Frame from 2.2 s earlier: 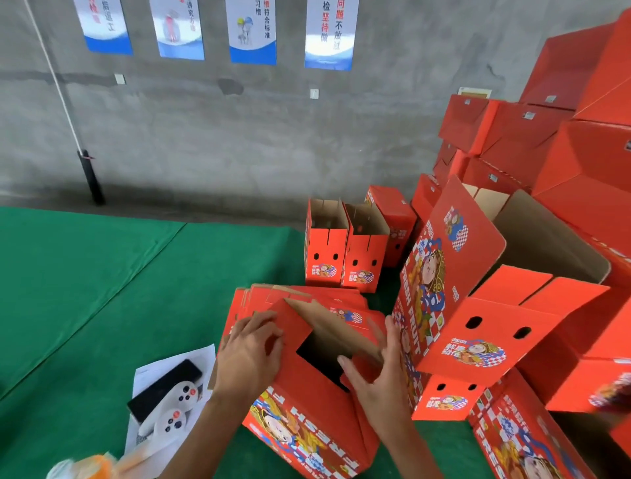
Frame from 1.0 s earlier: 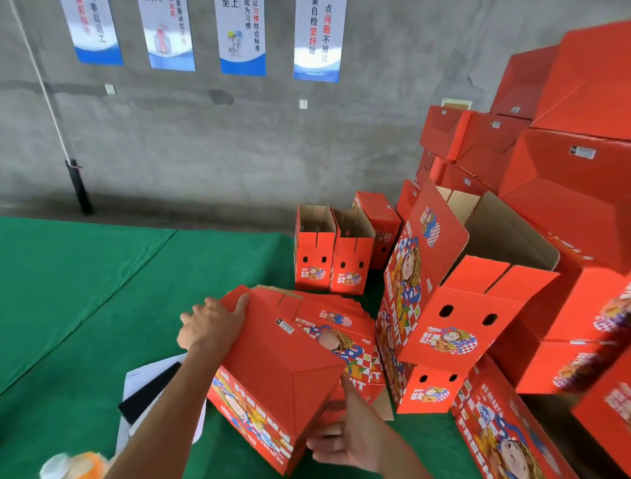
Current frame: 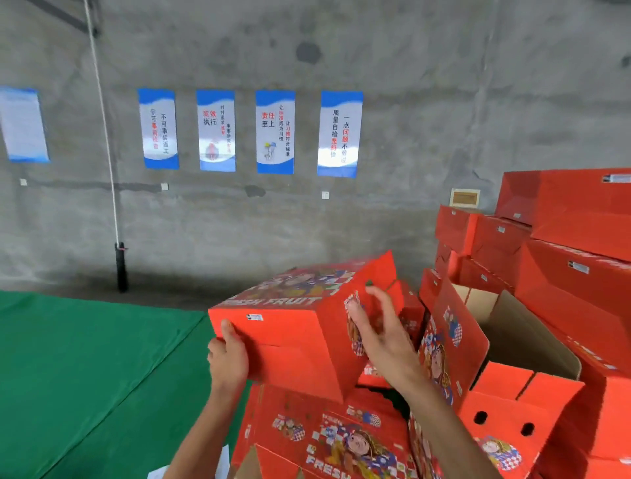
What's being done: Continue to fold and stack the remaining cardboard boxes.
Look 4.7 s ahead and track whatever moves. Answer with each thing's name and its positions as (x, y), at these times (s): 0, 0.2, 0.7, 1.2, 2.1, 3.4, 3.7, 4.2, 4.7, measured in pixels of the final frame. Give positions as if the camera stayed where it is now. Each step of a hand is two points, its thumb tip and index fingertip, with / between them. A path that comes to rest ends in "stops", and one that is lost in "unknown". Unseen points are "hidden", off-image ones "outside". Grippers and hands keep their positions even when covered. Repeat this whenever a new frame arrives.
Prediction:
red fruit cardboard box: (306, 326) (336, 258) (516, 197) (560, 248) hidden (458, 300) stops
red fruit cardboard box: (330, 439) (330, 439) (330, 439) (330, 439) (327, 449) (316, 428) (312, 466) outside outside
left hand: (223, 318)/(225, 340) (260, 288)/(294, 287) (449, 233)/(440, 221) (507, 276)/(483, 257) outside/(280, 447) (246, 393)/(245, 403) (219, 392)/(215, 413) (230, 446)/(238, 427) (264, 470)/(251, 422)
right hand: (351, 302)/(362, 286) (346, 278)/(360, 242) (499, 266)/(504, 219) (580, 299)/(572, 259) outside/(343, 457) (329, 369)/(327, 362) (320, 366)/(323, 369) (327, 402)/(326, 407) (397, 406)/(389, 409)

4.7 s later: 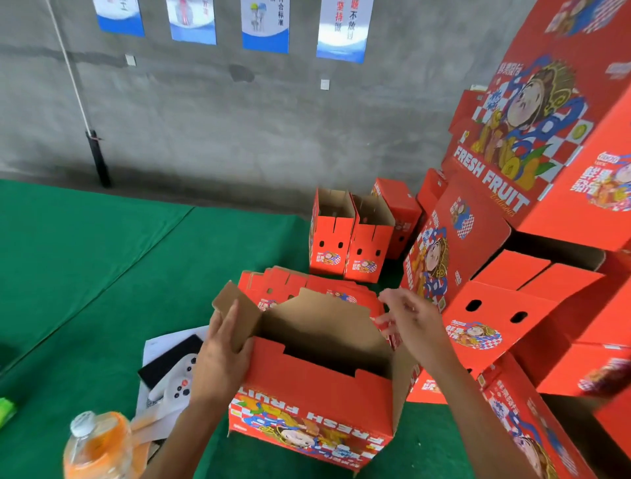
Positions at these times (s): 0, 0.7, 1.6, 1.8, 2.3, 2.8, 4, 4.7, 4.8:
red fruit cardboard box: (315, 380) (313, 386) (318, 388) (320, 389) (314, 383) (295, 277) (368, 182) (365, 188) (365, 188)
left hand: (250, 342)/(236, 302) (271, 335)/(278, 347) (304, 344)/(285, 306) (298, 329)/(274, 307) (289, 316)/(265, 304) (241, 240)/(222, 236) (335, 183)/(327, 174) (302, 321)/(294, 295) (293, 341)/(278, 311)
right hand: (388, 293)/(379, 296) (380, 324)/(356, 331) (333, 362)/(347, 331) (397, 329)/(375, 348) (380, 384)/(371, 429) (362, 267)/(362, 268) (352, 198)/(370, 189) (309, 342)/(319, 317) (301, 375)/(318, 334)

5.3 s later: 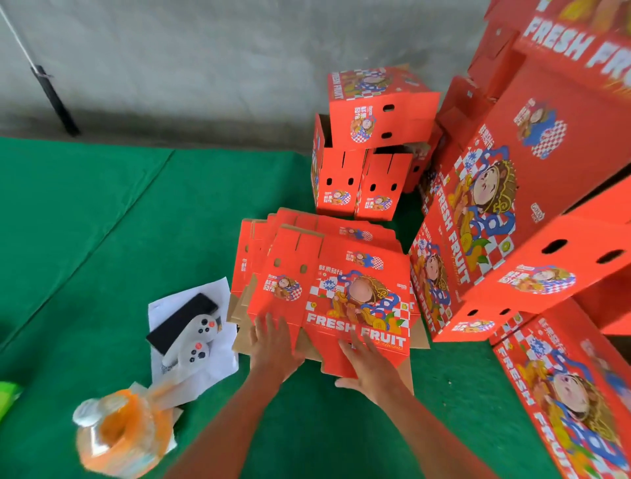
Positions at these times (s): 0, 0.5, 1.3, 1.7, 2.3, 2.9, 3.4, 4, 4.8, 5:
red fruit cardboard box: (330, 301) (330, 305) (350, 332) (336, 336) (325, 317) (324, 318) (334, 312) (342, 336) (340, 347) (337, 344)
left hand: (299, 352)/(280, 315) (290, 358)/(285, 329) (240, 300)/(242, 333) (206, 300)/(216, 316) (215, 267)/(220, 261) (258, 280)/(267, 239) (289, 259)/(291, 244) (282, 271)/(297, 250) (338, 309)/(313, 254) (327, 281)/(294, 257)
right hand: (335, 381)/(342, 332) (364, 362)/(359, 350) (422, 281)/(415, 262) (460, 290)/(456, 293) (386, 276)/(414, 233) (377, 256)/(372, 234) (373, 230)/(348, 222) (395, 255)/(385, 273) (364, 310)/(372, 262) (415, 257)/(397, 271)

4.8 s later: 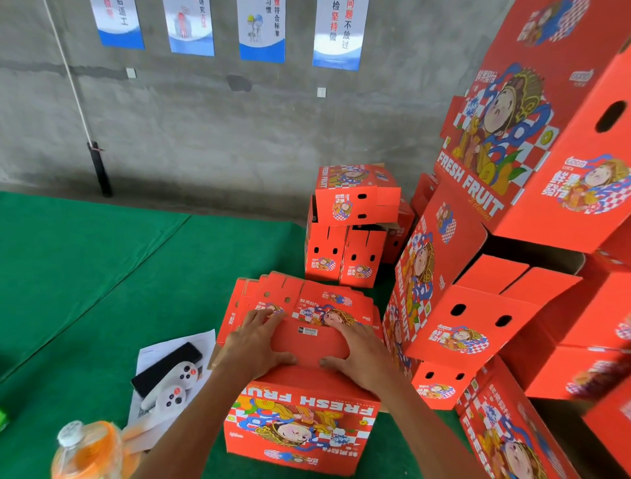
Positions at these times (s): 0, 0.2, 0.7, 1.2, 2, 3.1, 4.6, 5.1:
red fruit cardboard box: (301, 395) (297, 391) (286, 385) (279, 253) (365, 124) (374, 161) stops
red fruit cardboard box: (315, 301) (315, 301) (315, 301) (315, 301) (315, 301) (315, 301) (346, 451) outside
left hand: (299, 356)/(285, 308) (289, 329)/(269, 309) (269, 310)/(237, 314) (233, 201)/(208, 191) (327, 120)/(316, 114) (282, 334)/(269, 315) (193, 329)/(195, 324) (205, 389)/(236, 377)
right hand: (319, 357)/(332, 317) (360, 313)/(352, 326) (359, 355)/(353, 409) (345, 239)/(343, 234) (349, 139)/(365, 127) (309, 355)/(316, 338) (351, 320)/(359, 332) (349, 336)/(356, 346)

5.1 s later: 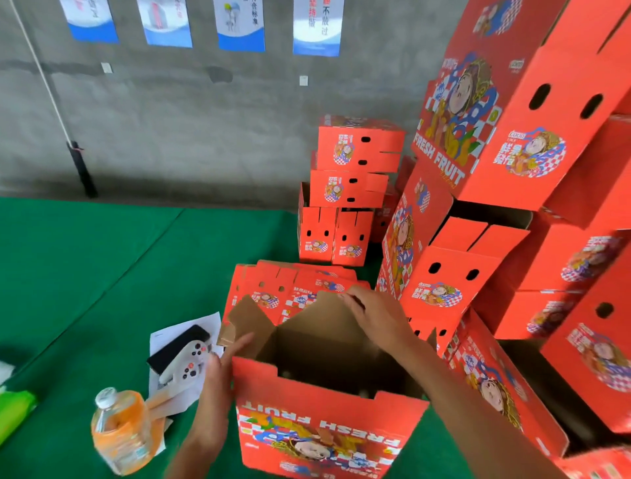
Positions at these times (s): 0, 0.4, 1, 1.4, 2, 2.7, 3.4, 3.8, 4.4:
red fruit cardboard box: (325, 390) (321, 388) (328, 395) (323, 399) (327, 401) (322, 398) (290, 263) (337, 95) outside
left hand: (226, 342)/(248, 336) (271, 361)/(252, 327) (271, 367)/(298, 342) (304, 339)/(294, 318) (312, 331)/(292, 305) (303, 326)/(281, 304) (206, 236)/(208, 238) (285, 152)/(317, 159) outside
right hand: (342, 295)/(349, 305) (407, 318)/(409, 320) (369, 381)/(396, 321) (368, 372)/(365, 356) (407, 339)/(399, 356) (394, 395)/(381, 435) (324, 244)/(333, 220) (330, 134)/(333, 80) outside

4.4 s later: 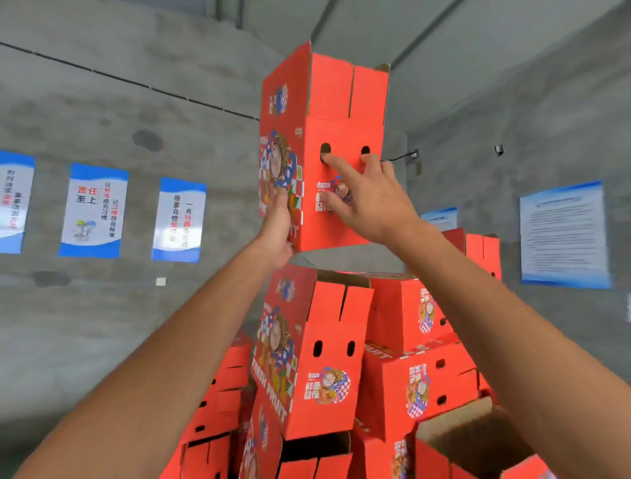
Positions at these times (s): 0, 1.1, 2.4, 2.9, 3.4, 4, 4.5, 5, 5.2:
red fruit cardboard box: (323, 153) (396, 218) hidden hidden hidden hidden (342, 257) stops
left hand: (289, 185)/(308, 192) (380, 218)/(364, 209) outside outside outside outside outside outside outside
right hand: (329, 191)/(330, 152) (398, 228)/(394, 211) outside outside outside outside outside outside outside

